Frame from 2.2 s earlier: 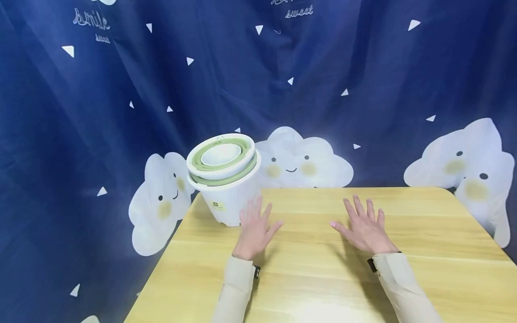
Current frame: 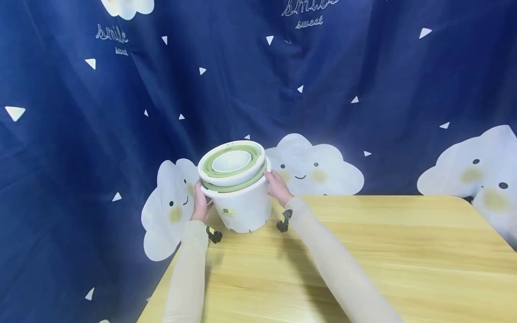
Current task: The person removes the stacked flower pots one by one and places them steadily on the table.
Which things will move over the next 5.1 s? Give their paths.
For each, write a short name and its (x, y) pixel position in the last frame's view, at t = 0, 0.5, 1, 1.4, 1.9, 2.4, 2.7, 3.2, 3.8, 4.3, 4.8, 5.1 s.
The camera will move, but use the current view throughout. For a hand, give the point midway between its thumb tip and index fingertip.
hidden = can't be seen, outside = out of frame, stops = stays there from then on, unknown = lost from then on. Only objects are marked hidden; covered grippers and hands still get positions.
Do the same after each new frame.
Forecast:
large white flower pot with nested pots: (238, 196) (245, 197) (263, 197) (281, 198) (295, 199) stops
small white flower pot: (232, 161) (239, 161) (258, 161) (277, 160) (292, 160) stops
small green flower pot: (233, 173) (239, 173) (258, 173) (277, 174) (293, 175) (296, 174) (290, 174) stops
medium green flower pot: (233, 177) (239, 177) (258, 176) (277, 176) (293, 177) (296, 177) (291, 177) stops
left hand: (203, 180) (210, 180) (227, 180) (242, 178) (258, 174) (258, 173) (255, 168) stops
right hand: (265, 169) (272, 170) (293, 172) (314, 171) (331, 171) (335, 172) (335, 173) (334, 172) (333, 173) (345, 161) (305, 158) (293, 167)

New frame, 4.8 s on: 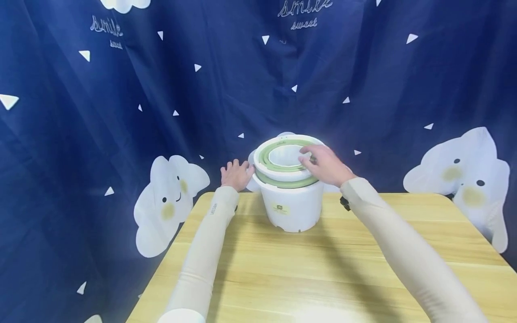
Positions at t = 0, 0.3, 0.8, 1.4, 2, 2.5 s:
small white flower pot: (288, 156) (288, 156) (285, 156) (283, 152) (284, 150) (292, 139)
right hand: (299, 155) (287, 164) (285, 169) (288, 161) (291, 156) (299, 141)

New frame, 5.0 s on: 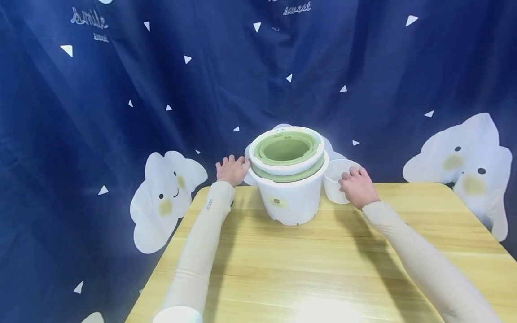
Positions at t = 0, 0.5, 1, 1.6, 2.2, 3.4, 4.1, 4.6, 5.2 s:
small green flower pot: (286, 151) (286, 151) (286, 151) (286, 151) (280, 150) (279, 149) (279, 147) (277, 146) (287, 136)
right hand: (342, 188) (341, 183) (339, 153) (288, 152) (283, 163) (282, 161) (287, 157) (287, 153) (301, 136)

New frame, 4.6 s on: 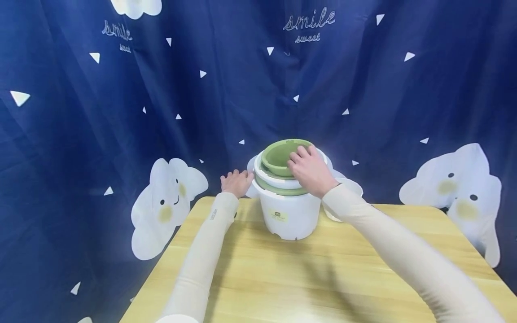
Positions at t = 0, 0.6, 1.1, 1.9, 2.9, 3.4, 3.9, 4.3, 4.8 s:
small green flower pot: (284, 158) (296, 149) (333, 135) (391, 154) (396, 192) (392, 203) (391, 205) (394, 200) (394, 200)
right hand: (294, 166) (308, 150) (339, 138) (396, 157) (400, 196) (394, 207) (393, 209) (377, 193) (317, 166)

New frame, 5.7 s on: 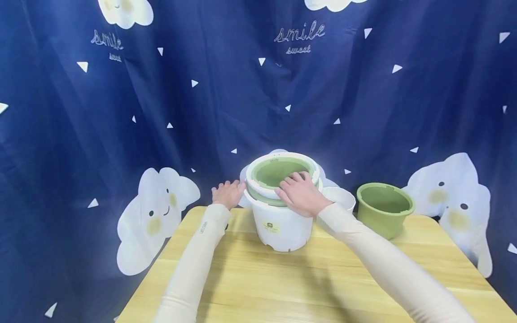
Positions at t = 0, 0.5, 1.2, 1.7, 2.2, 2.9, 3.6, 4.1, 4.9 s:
medium green flower pot: (280, 172) (281, 173) (281, 172) (281, 172) (280, 171) (280, 170) (277, 169) (280, 163) (289, 154)
right hand: (277, 189) (277, 191) (276, 191) (276, 191) (275, 192) (282, 184) (286, 174) (291, 166) (309, 146)

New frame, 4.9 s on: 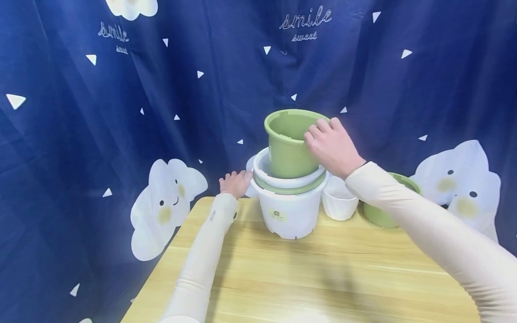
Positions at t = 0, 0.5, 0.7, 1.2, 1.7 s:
medium green flower pot: (295, 144) (302, 133) (306, 128) (342, 129) (372, 146)
right hand: (315, 136) (326, 129) (331, 126) (363, 126) (395, 147)

